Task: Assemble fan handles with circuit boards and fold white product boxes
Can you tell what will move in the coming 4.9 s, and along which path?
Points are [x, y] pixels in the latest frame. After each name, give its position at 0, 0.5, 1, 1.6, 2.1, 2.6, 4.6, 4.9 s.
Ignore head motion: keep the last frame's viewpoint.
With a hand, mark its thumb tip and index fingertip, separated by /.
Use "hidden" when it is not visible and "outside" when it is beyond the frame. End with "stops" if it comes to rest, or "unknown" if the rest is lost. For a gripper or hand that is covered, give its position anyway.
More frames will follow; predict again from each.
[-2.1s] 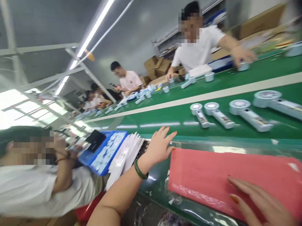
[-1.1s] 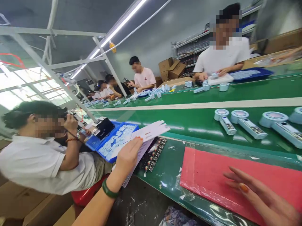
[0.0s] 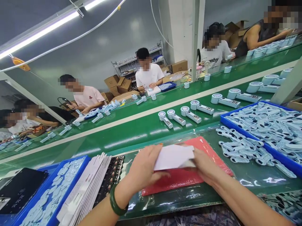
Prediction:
white product box: [172, 157] [164, 150] [172, 158] [167, 155] [159, 167] [151, 172] [160, 112] [168, 108]
white product box: hidden hidden hidden hidden hidden hidden [91, 187] [78, 189]
left hand: [169, 178]/[164, 146] [169, 163]/[154, 141] [165, 162]/[165, 157] [167, 162]/[166, 148] [161, 167]/[160, 159] [158, 167]/[162, 153] [88, 184]/[90, 180] [99, 184]/[105, 174]
right hand: [181, 147]/[174, 146] [178, 158]/[179, 139] [172, 155]/[171, 152] [181, 145]/[169, 132] [169, 199]/[171, 142] [159, 193]/[166, 143] [161, 125]/[166, 122] [137, 153]/[136, 154]

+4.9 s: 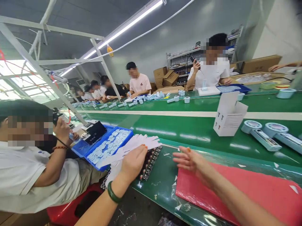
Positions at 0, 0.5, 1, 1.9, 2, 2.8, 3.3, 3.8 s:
white product box: [130, 149] [182, 155] [212, 171] [221, 165] [218, 162] [221, 166] [215, 165] [210, 153]
left hand: [143, 155]/[148, 149] [181, 144]/[181, 133] [205, 189]/[217, 154] [214, 171]/[226, 145] [221, 177]/[222, 141] [224, 160]/[223, 151] [217, 161]/[215, 142] [205, 160]/[190, 132]
right hand: [185, 148]/[180, 147] [205, 173]/[196, 167] [226, 166]/[214, 165] [257, 166]/[266, 147] [251, 165]/[250, 150] [218, 183]/[251, 147] [212, 179]/[233, 148] [220, 170]/[224, 149]

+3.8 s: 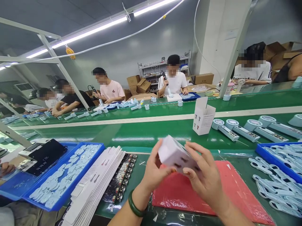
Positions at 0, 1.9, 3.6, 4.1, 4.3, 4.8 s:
white product box: [178, 156] [185, 116] stops
white product box: hidden [146, 159] [170, 158] [173, 142] [176, 147] [183, 162]
left hand: [172, 165]/[160, 140] [136, 185]/[142, 174] [186, 179]/[170, 146] unknown
right hand: [184, 172]/[184, 153] [156, 165]/[152, 158] [197, 167]/[197, 146] [181, 148]/[182, 143] unknown

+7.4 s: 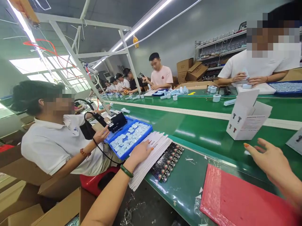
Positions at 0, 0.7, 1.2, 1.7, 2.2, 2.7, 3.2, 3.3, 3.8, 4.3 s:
white product box: [151, 151] [201, 158] [215, 173] [242, 188] [262, 174] [276, 192] [262, 176] [265, 183] [263, 192] [255, 180]
left hand: [151, 148]/[150, 141] [195, 165]/[202, 147] [221, 154]/[225, 142] [247, 213]/[259, 172] [289, 213]/[270, 156] outside/[300, 198] outside/[297, 187] [283, 210]/[279, 183] [285, 201]/[273, 173] [273, 215]/[240, 148]

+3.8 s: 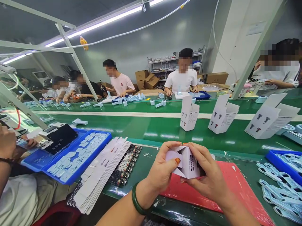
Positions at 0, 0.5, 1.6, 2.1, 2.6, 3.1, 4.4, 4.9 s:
white product box: [184, 162] [181, 156] [174, 114] stops
white product box: hidden hidden [112, 161] [113, 150] [160, 153] [181, 155] [192, 159] [194, 155]
left hand: [182, 160]/[178, 146] [178, 172]/[166, 137] [112, 160]/[110, 155] [115, 159]/[125, 150] [149, 144]/[153, 130] [167, 160]/[175, 143] [183, 165]/[183, 148] [192, 173]/[185, 150]
right hand: [181, 174]/[189, 146] [186, 169]/[189, 144] [169, 131]/[175, 128] [156, 146]/[154, 144] [179, 174]/[171, 163] [186, 153]/[182, 154] [198, 155]/[198, 153] [204, 163]/[198, 139]

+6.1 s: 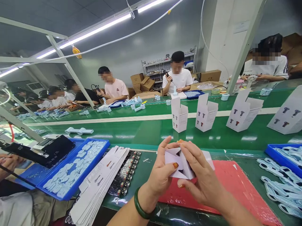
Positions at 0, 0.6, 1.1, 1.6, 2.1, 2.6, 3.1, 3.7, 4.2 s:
white product box: [183, 163] [174, 151] [156, 117] [166, 118] [167, 115] stops
white product box: hidden [100, 170] [100, 170] [100, 170] [108, 159] [137, 168] [171, 165] [188, 155] [200, 154]
left hand: [178, 166]/[170, 140] [168, 161]/[153, 136] [147, 153]/[145, 145] [109, 172]/[107, 165] [112, 174]/[119, 163] [137, 154]/[138, 142] [163, 183]/[164, 157] [177, 168]/[170, 142] [183, 157]/[190, 150]
right hand: [177, 181]/[181, 148] [185, 171]/[184, 145] [156, 126]/[163, 120] [165, 131]/[174, 125] [145, 151]/[141, 150] [158, 175]/[155, 162] [176, 150]/[173, 150] [199, 161]/[199, 144] [188, 156]/[193, 151]

